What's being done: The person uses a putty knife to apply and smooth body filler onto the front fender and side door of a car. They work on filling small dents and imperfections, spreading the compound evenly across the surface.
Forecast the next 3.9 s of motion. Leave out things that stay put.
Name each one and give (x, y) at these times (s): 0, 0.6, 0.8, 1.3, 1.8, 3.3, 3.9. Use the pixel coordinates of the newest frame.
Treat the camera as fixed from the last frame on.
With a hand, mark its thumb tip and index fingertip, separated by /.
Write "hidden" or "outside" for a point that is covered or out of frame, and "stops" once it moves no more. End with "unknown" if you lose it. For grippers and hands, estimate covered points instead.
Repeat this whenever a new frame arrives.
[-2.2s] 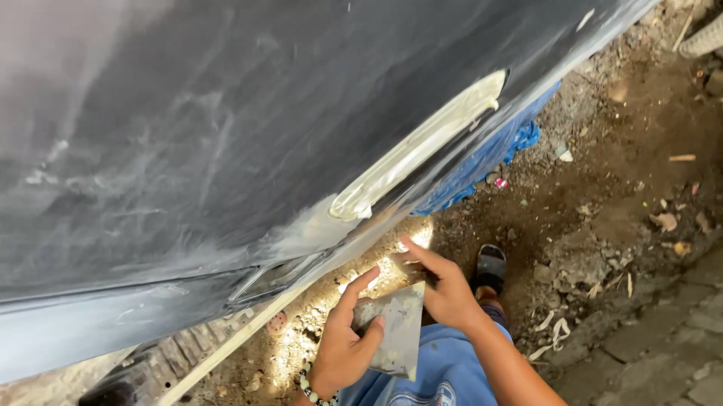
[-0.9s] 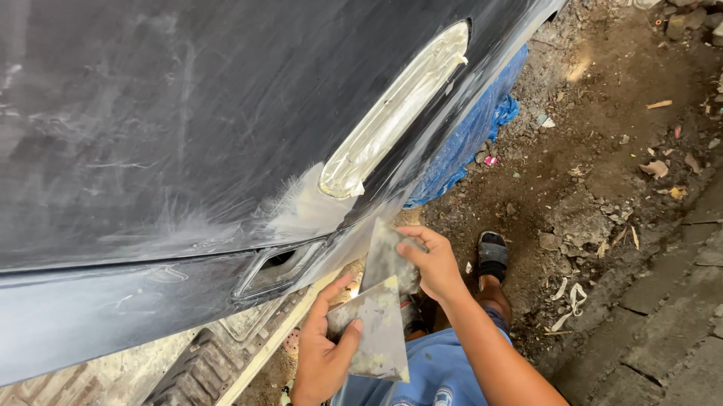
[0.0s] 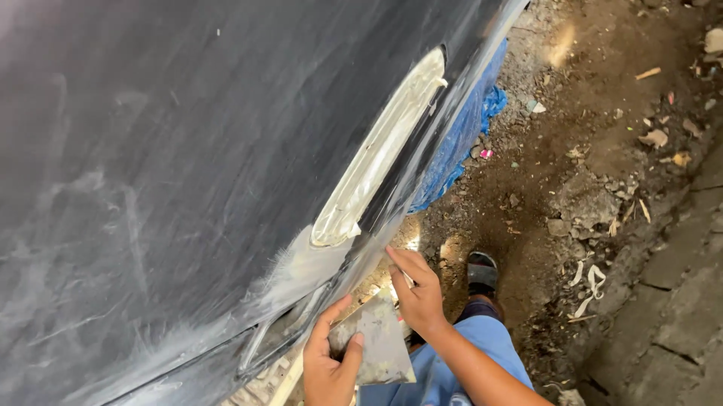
gray metal putty spreader: (404, 277) (383, 264) (386, 265) (386, 267) (383, 275) (384, 265) (386, 266)
left hand: (362, 337)/(350, 297) (357, 349)/(355, 307) (362, 351)/(360, 308) (364, 346)/(364, 304) (355, 336)/(357, 296) (356, 341)/(353, 299) (352, 332)/(352, 291)
right hand: (392, 270)/(388, 249) (384, 276)/(381, 252) (381, 275)/(382, 250) (376, 280)/(378, 258) (386, 283)/(388, 257) (379, 277)/(378, 252) (379, 277)/(381, 257)

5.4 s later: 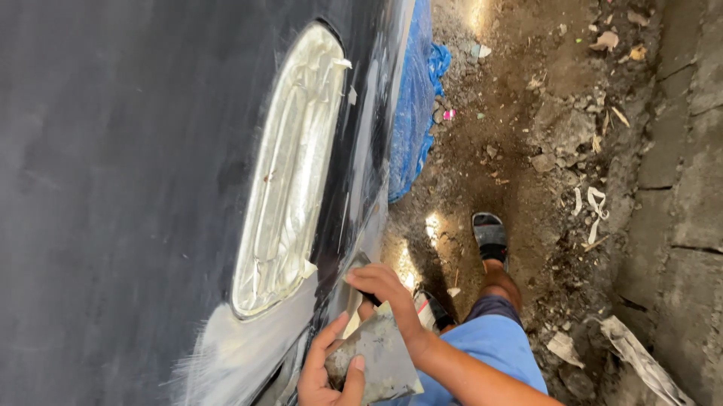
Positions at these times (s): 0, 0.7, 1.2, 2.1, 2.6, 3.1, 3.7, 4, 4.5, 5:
metal putty spreader with yellowish corner: (377, 358) (382, 354) (372, 350) (370, 348) (397, 371) (435, 288) (500, 290) (476, 328) (438, 346) (446, 326)
gray metal putty spreader: (361, 279) (361, 285) (357, 279) (360, 274) (465, 328) (620, 265) (550, 292) (578, 397) (542, 380) (504, 362)
left hand: (357, 357)/(341, 317) (367, 359)/(360, 326) (356, 353)/(350, 317) (354, 351)/(345, 317) (368, 373)/(341, 337) (407, 294)/(378, 292) (509, 294)/(487, 286) (454, 357)/(416, 278) (383, 395)/(389, 297) (407, 384)/(406, 284)
right hand: (363, 307)/(353, 282) (359, 301)/(350, 277) (360, 303)/(351, 277) (347, 319)/(343, 292) (484, 314)/(467, 269) (626, 219)/(605, 205) (567, 301)/(541, 275) (598, 404)/(550, 387) outside (561, 345)/(497, 361)

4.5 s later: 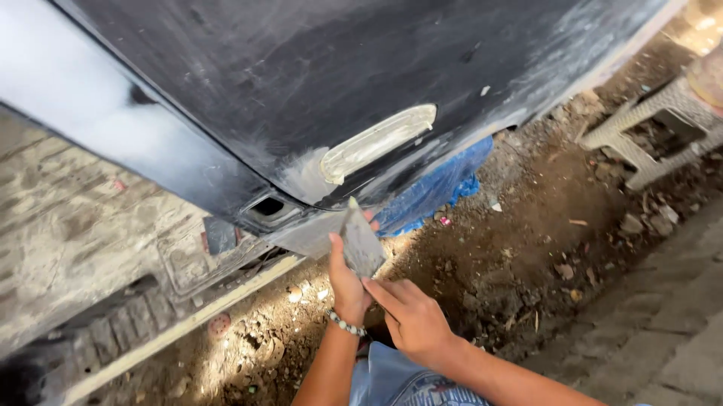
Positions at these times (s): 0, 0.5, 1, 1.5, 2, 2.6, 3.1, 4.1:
metal putty spreader with yellowish corner: (361, 241) (376, 229) (365, 242) (341, 258) (305, 271) (278, 297) (248, 335) (241, 398)
gray metal putty spreader: (389, 280) (383, 259) (376, 269) (354, 283) (320, 297) (294, 323) (266, 355) outside
left hand: (329, 233)/(360, 211) (346, 230)/(375, 205) (332, 248)/(364, 221) (307, 268)/(338, 237) (274, 282)/(305, 253) (250, 316)/(278, 279) (220, 355)/(242, 311) outside/(224, 375)
right hand: (390, 304)/(370, 270) (406, 278)/(383, 249) (399, 280)/(374, 256) (381, 295)/(347, 274) (356, 301)/(310, 290) (324, 322)/(280, 314) (292, 353)/(246, 346) (268, 392)/outside

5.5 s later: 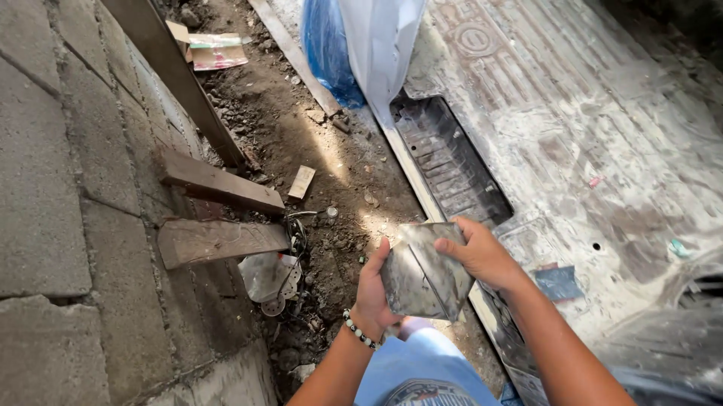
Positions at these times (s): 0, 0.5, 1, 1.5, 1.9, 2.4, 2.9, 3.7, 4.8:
metal putty spreader with yellowish corner: (409, 284) (368, 140) (285, 40) outside outside outside outside outside outside
gray metal putty spreader: (441, 263) (408, 146) (328, 48) outside outside outside outside outside outside
left hand: (384, 238)/(425, 241) (344, 131)/(364, 127) (264, 31)/(282, 27) outside outside outside outside outside outside
right hand: (434, 246)/(439, 240) (408, 119)/(398, 128) (331, 29)/(329, 33) outside outside outside outside outside outside

